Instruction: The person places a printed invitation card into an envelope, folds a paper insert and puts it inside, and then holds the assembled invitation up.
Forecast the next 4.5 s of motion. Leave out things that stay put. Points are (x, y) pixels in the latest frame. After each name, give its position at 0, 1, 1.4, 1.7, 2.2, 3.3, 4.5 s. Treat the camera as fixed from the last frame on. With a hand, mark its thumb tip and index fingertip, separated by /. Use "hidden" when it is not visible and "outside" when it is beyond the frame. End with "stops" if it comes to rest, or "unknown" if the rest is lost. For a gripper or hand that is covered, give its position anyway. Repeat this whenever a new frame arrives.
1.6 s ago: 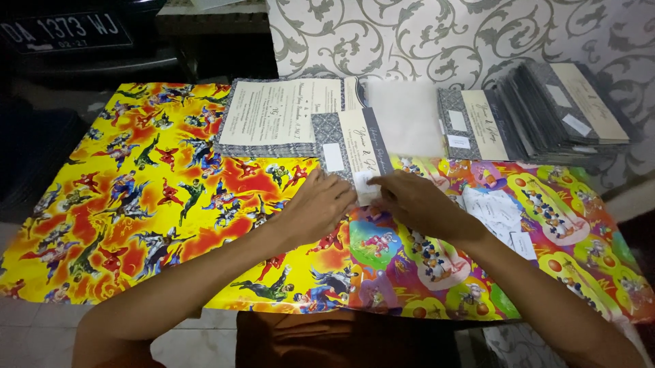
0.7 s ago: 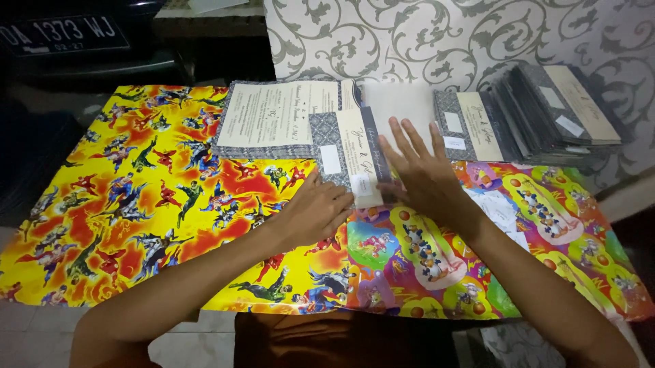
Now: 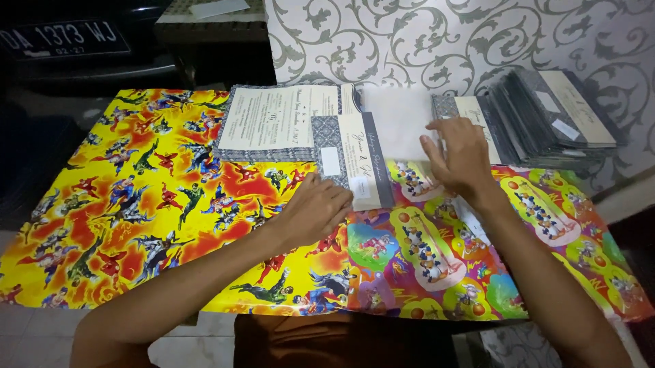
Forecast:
folded invitation in clear plastic sleeve: (351, 160) (351, 154) (347, 153) (347, 150) (351, 134) (341, 107) (366, 111)
left hand: (351, 210)/(350, 203) (335, 187)/(329, 166) (328, 187)/(307, 152) (324, 181)/(310, 161) (333, 171)/(309, 150) (335, 164)/(315, 134) (351, 162)/(326, 136)
right hand: (423, 141)/(427, 128) (446, 121)/(434, 125) (429, 129)/(417, 120) (418, 139)/(412, 123) (417, 140)/(421, 108) (411, 138)/(420, 103) (389, 158)/(393, 159)

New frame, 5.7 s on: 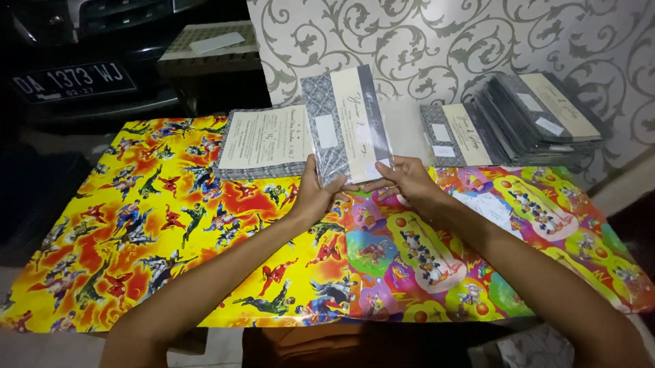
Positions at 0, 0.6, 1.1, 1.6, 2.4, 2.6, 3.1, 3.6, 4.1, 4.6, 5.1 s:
folded invitation in clear plastic sleeve: (346, 127) (342, 126) (352, 140) (369, 156) (364, 160) (363, 160) (364, 150) (370, 137) (365, 134) (369, 157) (366, 160)
left hand: (342, 178)/(326, 162) (339, 175)/(318, 160) (326, 160)/(321, 151) (333, 177)/(323, 158) (322, 163)/(319, 148) (308, 160)/(308, 151) (329, 166)/(321, 152) (322, 164)/(313, 149) (328, 167)/(324, 156) (328, 159)/(327, 154) (324, 159)/(320, 152)
right hand: (373, 163)/(375, 175) (382, 159)/(374, 168) (386, 144)/(395, 151) (419, 121)/(413, 121) (391, 159)/(393, 133) (392, 155)/(396, 135) (396, 147)/(397, 134) (408, 150)/(409, 142) (402, 139)/(399, 131) (398, 148)/(396, 138) (397, 162)/(396, 148)

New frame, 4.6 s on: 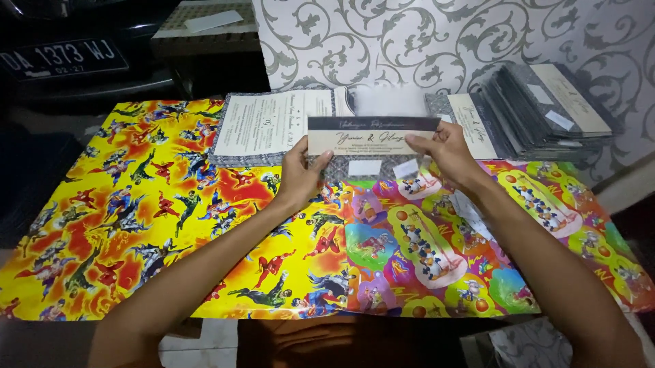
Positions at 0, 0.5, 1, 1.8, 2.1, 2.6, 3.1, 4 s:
folded invitation in clear plastic sleeve: (372, 147) (369, 150) (368, 156) (367, 155) (373, 147) (370, 152) (340, 132) (333, 122)
left hand: (329, 149)/(329, 143) (325, 149)/(321, 140) (310, 144)/(317, 157) (324, 143)/(320, 147) (339, 158)/(333, 162) (333, 158)/(330, 156) (313, 134)/(311, 133) (294, 131)/(278, 118)
right hand: (403, 139)/(402, 128) (402, 153)/(401, 139) (408, 149)/(406, 141) (404, 161)/(406, 145) (416, 143)/(419, 131) (407, 159)/(408, 140) (407, 140)/(387, 128) (420, 127)/(415, 96)

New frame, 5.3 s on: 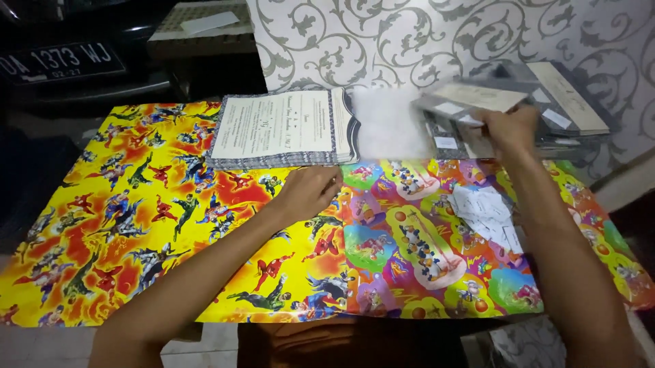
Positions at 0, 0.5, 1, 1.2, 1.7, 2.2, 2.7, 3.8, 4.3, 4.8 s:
folded invitation in clear plastic sleeve: (475, 107) (448, 132) stops
cream printed invitation card with gray flap: (283, 124) (283, 124) (283, 124) (283, 124) (283, 124) (283, 124) (283, 124) (282, 133) (313, 148) (358, 165)
left hand: (336, 183)/(338, 187) (342, 180)/(336, 185) (333, 159)/(326, 135) (339, 158)/(330, 118) (328, 160)/(324, 132) (322, 161)/(324, 147) (320, 160)/(325, 149) (316, 153)/(319, 151) (362, 206)/(367, 189) (322, 159)/(301, 127)
right hand: (474, 110)/(486, 106) (461, 151)/(459, 124) (411, 135)/(421, 100) (377, 155)/(379, 113) (387, 156)/(381, 128) (429, 124)/(432, 134) (416, 141)/(420, 145) (404, 143)/(410, 149) (374, 162)/(374, 162) (418, 130)/(408, 132)

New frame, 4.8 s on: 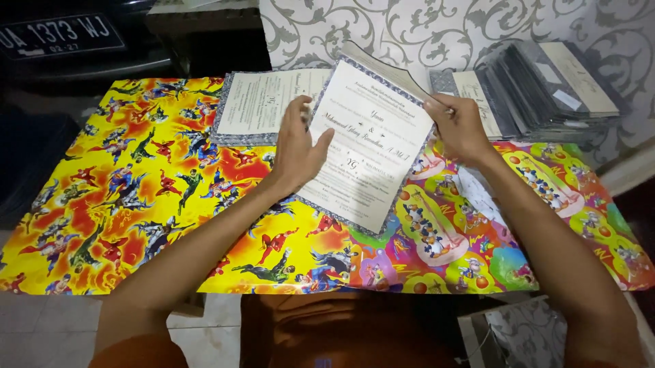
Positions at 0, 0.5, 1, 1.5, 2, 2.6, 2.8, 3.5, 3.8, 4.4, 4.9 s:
cream printed invitation card with gray flap: (364, 140) (343, 109) (348, 129) (362, 108) (369, 90) (372, 111) (360, 103) (354, 105) (361, 90) (346, 63) (361, 56)
left hand: (329, 132)/(309, 98) (291, 115)/(273, 88) (299, 120)/(284, 104) (300, 126)/(300, 100) (321, 112)/(316, 113) (333, 128)/(325, 112) (321, 118)/(317, 101) (315, 115)/(309, 95) (319, 103)/(313, 84) (309, 73)/(296, 63) (324, 54)/(321, 35)
right hand: (427, 105)/(417, 107) (417, 107)/(434, 71) (399, 139)/(386, 115) (394, 132)/(393, 133) (405, 114)/(411, 112) (416, 107)/(435, 64) (414, 101)/(442, 52) (414, 98)/(424, 63) (456, 54)/(429, 53) (386, 65)/(394, 62) (397, 59)/(396, 51)

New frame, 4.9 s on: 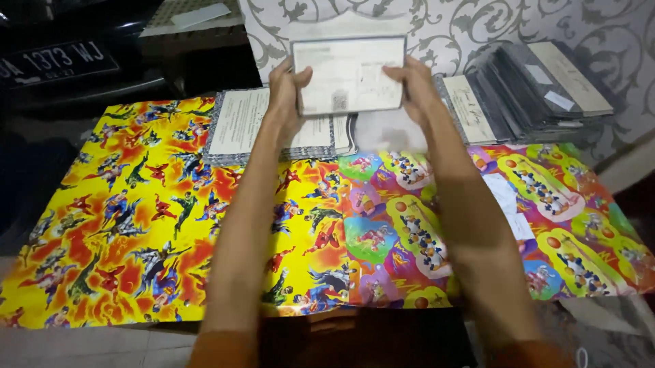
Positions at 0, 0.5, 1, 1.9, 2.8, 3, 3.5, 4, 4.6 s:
cream printed invitation card with gray flap: (349, 70) (362, 67) (355, 75) (355, 102) (360, 108) (361, 109) (357, 113) (360, 126) (356, 117)
left hand: (310, 71)/(307, 52) (323, 63)/(328, 53) (322, 72)/(322, 55) (316, 74)/(324, 70) (338, 88)/(335, 71) (345, 85)/(341, 65) (337, 83)/(327, 75) (338, 95)/(333, 96) (330, 82)/(328, 88)
right hand: (385, 70)/(384, 62) (401, 72)/(391, 57) (388, 79)/(381, 64) (386, 93)/(383, 73) (400, 78)/(398, 79) (382, 76)/(381, 73) (380, 87)/(379, 87) (383, 103)/(383, 94) (384, 80)/(410, 87)

